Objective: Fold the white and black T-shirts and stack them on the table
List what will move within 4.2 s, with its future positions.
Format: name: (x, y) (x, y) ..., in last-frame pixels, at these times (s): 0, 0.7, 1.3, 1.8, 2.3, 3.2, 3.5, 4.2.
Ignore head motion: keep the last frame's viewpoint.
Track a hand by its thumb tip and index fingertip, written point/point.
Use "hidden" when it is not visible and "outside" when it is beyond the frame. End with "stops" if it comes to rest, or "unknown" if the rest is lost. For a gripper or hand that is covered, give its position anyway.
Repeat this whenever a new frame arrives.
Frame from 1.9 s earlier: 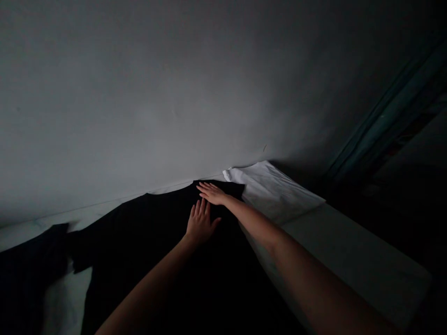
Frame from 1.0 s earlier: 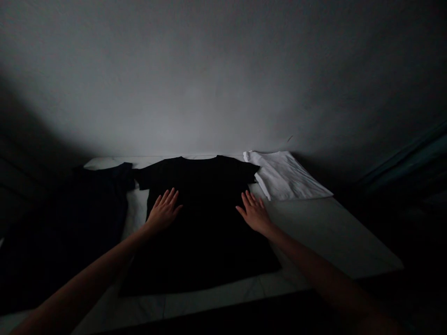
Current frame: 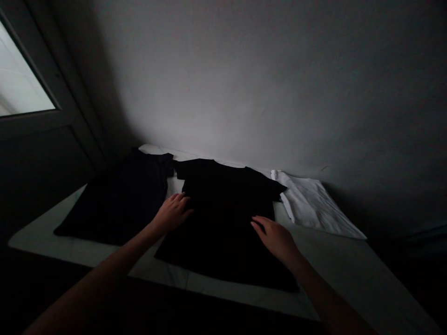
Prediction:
black T-shirt: (225, 216) (227, 215) (227, 222) (231, 226) (231, 219) (227, 222) (227, 224) (234, 218)
left hand: (191, 210)/(190, 200) (187, 203)/(186, 191) (188, 224)/(195, 216) (203, 238)/(210, 229) (212, 236)/(213, 233) (217, 169)/(213, 163) (219, 171)/(216, 164) (216, 202)/(221, 190)
right hand: (252, 224)/(249, 221) (180, 167)/(176, 162) (217, 158)/(215, 156) (224, 163)/(222, 163) (221, 169)/(225, 167) (225, 173)/(222, 169) (228, 172)/(224, 171) (196, 244)/(196, 220)

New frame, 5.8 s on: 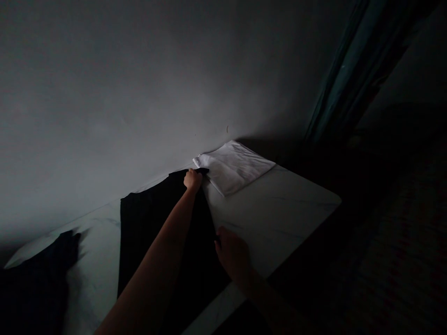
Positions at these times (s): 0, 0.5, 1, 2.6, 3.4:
black T-shirt: (162, 251) (169, 253) (168, 250) (173, 241) (170, 240)
left hand: (197, 174)/(194, 174) (164, 188)/(162, 189) (156, 197)/(153, 193) (173, 178)/(170, 177) (165, 181)/(167, 174)
right hand: (218, 241)/(215, 237) (198, 270)/(192, 269) (203, 281)/(193, 273) (176, 194)/(174, 188) (171, 197)/(172, 189)

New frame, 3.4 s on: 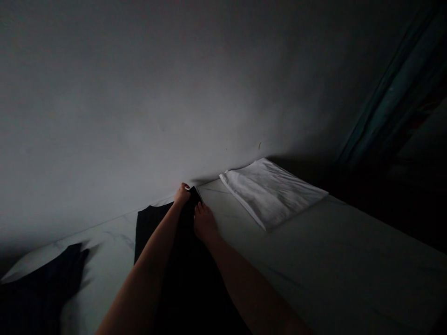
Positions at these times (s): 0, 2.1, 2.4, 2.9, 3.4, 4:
black T-shirt: (185, 270) (185, 291) (184, 292) (183, 288) (188, 288) (185, 284)
left hand: (187, 195)/(189, 187) (169, 217)/(167, 217) (169, 216)/(169, 215) (192, 208)/(196, 201) (198, 203)/(199, 195) (154, 221)/(157, 215)
right hand: (195, 216)/(196, 206) (181, 236)/(182, 231) (183, 229)/(181, 228) (199, 215)/(195, 208) (199, 215)/(197, 204) (198, 217)/(197, 208)

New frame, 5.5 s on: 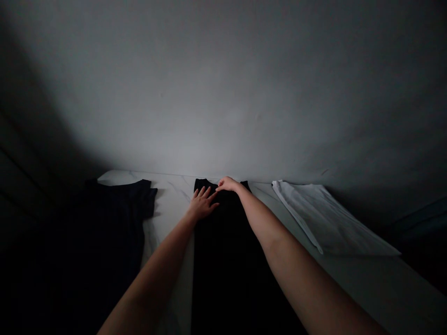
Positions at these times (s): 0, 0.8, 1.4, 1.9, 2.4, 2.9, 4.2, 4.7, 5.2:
black T-shirt: (229, 251) (232, 255) (233, 250) (233, 253) (232, 260) (232, 260) (238, 261) (238, 274) (250, 301)
left hand: (219, 204)/(217, 193) (221, 207)/(223, 194) (224, 215)/(223, 196) (223, 214)/(225, 206) (226, 210)/(230, 200) (223, 208)/(228, 200) outside outside outside/(196, 298)
right hand: (216, 191)/(219, 191) (224, 190)/(228, 190) (224, 195)/(220, 195) (222, 191)/(218, 192) (236, 201)/(233, 194) (263, 273)/(260, 241) outside outside outside/(332, 329)

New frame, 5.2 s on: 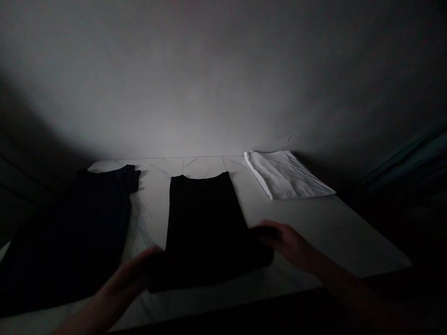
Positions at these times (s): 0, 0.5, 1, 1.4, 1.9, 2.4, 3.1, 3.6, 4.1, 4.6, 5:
black T-shirt: (206, 231) (205, 207) (205, 207) (205, 206) (204, 204) (203, 203) (201, 200) (203, 202) stops
left hand: (154, 257)/(163, 229) (181, 180)/(178, 176) (182, 179)/(180, 176) (179, 181)/(171, 181) (176, 176)/(174, 174) (176, 175)/(175, 171) (179, 207)/(175, 196) (174, 206)/(169, 199) unknown
right hand: (255, 235)/(248, 231) (224, 178)/(225, 175) (222, 179)/(222, 175) (222, 179)/(227, 176) (226, 170)/(225, 169) (225, 171)/(226, 169) (231, 199)/(234, 194) (232, 197)/(235, 195) (228, 181)/(230, 184) (221, 191)/(222, 181) (211, 183)/(216, 174)

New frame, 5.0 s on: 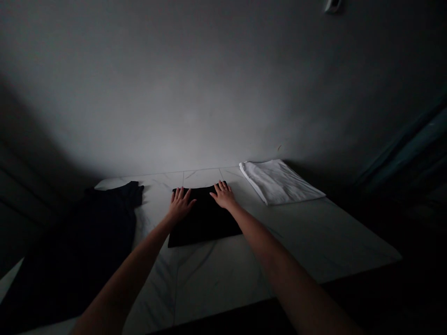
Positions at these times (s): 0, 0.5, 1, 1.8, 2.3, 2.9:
left hand: (193, 202)/(190, 192) (178, 192)/(173, 198) (176, 193)/(173, 192) (177, 221)/(173, 224) (177, 237)/(173, 242) (173, 206)/(169, 206)
right hand: (211, 193)/(215, 185) (222, 189)/(225, 183) (222, 189)/(225, 186) (175, 191)/(171, 189) (174, 190)/(171, 192) (188, 191)/(185, 189)

